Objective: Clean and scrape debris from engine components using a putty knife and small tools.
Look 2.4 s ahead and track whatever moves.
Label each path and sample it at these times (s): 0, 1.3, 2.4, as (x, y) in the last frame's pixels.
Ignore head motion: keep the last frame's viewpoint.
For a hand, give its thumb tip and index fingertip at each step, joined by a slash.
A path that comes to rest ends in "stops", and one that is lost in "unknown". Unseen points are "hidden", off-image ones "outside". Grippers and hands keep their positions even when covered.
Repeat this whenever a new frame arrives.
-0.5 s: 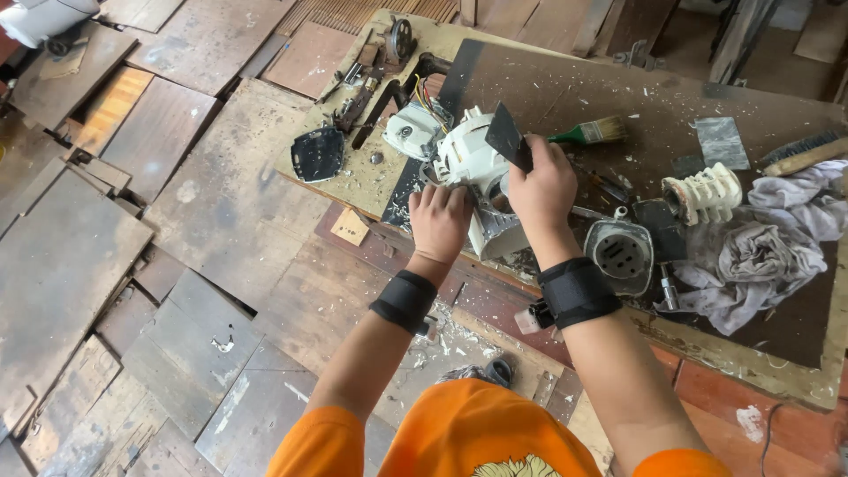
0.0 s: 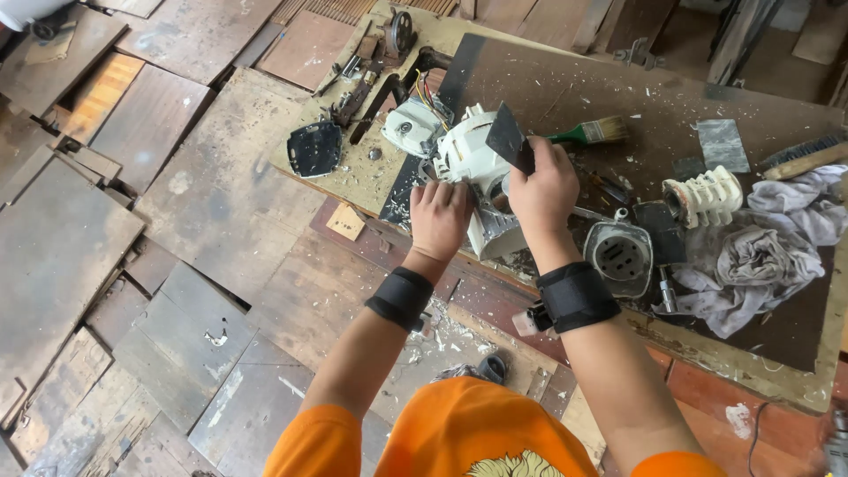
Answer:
left hand: (467, 195)/(462, 185) (470, 194)/(465, 188) (460, 189)/(439, 181)

